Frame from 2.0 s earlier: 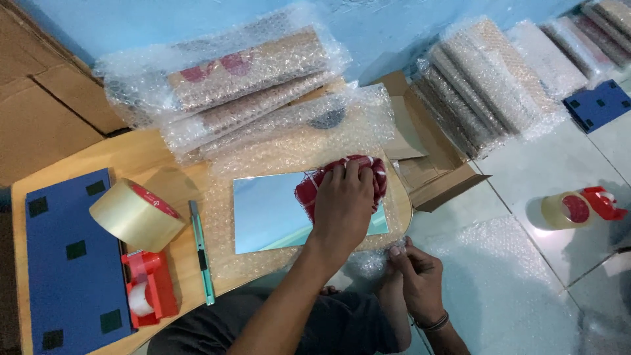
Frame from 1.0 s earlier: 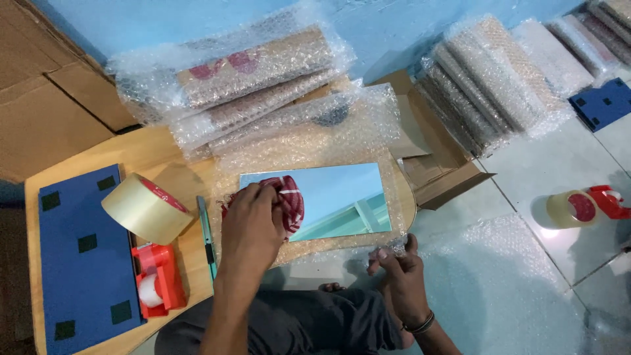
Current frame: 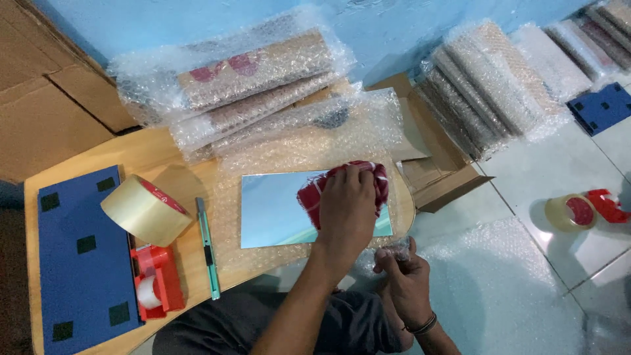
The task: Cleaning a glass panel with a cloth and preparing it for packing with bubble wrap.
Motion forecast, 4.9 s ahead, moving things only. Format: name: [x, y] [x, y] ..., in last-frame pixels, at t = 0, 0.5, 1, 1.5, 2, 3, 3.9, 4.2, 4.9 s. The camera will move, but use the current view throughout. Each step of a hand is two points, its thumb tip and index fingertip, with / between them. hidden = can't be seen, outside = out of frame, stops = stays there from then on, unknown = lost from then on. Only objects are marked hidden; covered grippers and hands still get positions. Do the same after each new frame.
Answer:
red checkered cloth: [343, 189] [364, 194] [306, 203] [272, 205] [268, 210] [346, 190] [327, 182] [346, 198] [287, 195]
left hand: [366, 201]/[365, 186] [385, 204]/[387, 191] [325, 206]/[323, 191] [281, 213]/[278, 203] [276, 218]/[275, 212] [366, 199]/[364, 184] [357, 184]/[350, 164] [371, 217]/[372, 187] [309, 199]/[302, 176]
right hand: [382, 254]/[378, 266] [392, 261]/[381, 262] [392, 256]/[385, 268] [419, 234]/[431, 214] [368, 220]/[370, 194] [379, 238]/[387, 210] stops

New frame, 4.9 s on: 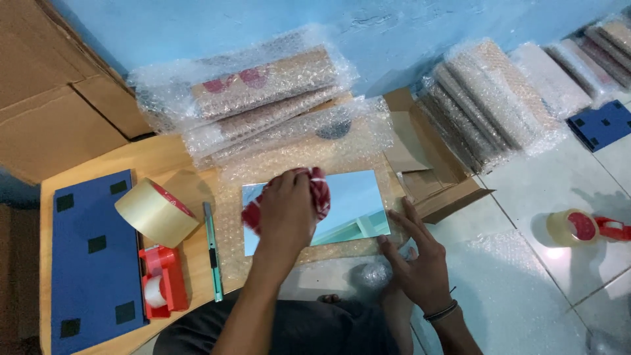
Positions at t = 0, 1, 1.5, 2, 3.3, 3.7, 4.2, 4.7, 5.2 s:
red checkered cloth: [291, 197] [310, 221] [271, 198] [332, 198] [283, 206] [347, 206] [305, 227] [264, 212] [318, 222]
left hand: [311, 202]/[305, 179] [324, 227]/[327, 217] [291, 202]/[279, 182] [359, 203]/[354, 181] [307, 204]/[300, 191] [376, 219]/[373, 201] [321, 234]/[321, 222] [282, 215]/[274, 195] [343, 229]/[342, 219]

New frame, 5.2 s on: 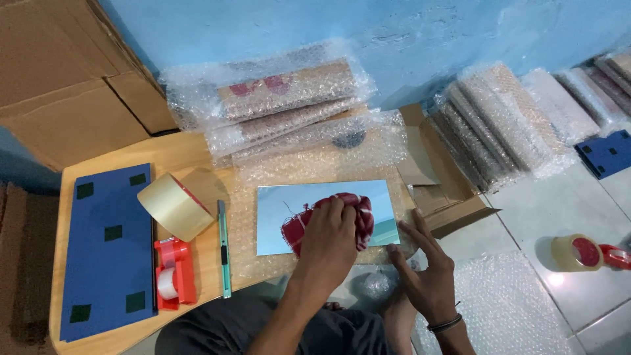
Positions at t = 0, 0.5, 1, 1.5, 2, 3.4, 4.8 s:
red checkered cloth: [330, 222] [293, 225] [224, 262] [105, 258] [95, 273] stops
left hand: [353, 232]/[352, 222] [299, 230]/[300, 227] [218, 273]/[217, 262] [108, 257]/[84, 254] [260, 271]/[269, 236] [263, 269]/[283, 197] [269, 261]/[279, 197]
right hand: [390, 252]/[399, 227] [390, 251]/[399, 226] [390, 254]/[399, 225] [387, 256]/[398, 224] [393, 257]/[374, 184] [393, 253]/[361, 182] [389, 249]/[373, 182]

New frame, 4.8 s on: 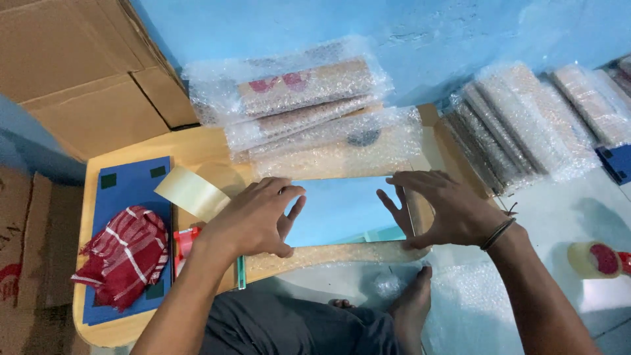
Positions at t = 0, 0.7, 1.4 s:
rectangular mirror glass panel: [344, 211] [347, 208] [353, 195]
left hand: [288, 255]/[298, 192] [284, 246]/[305, 187] [294, 225]/[290, 202]
right hand: [406, 248]/[392, 181] [413, 244]/[395, 172] [424, 230]/[425, 180]

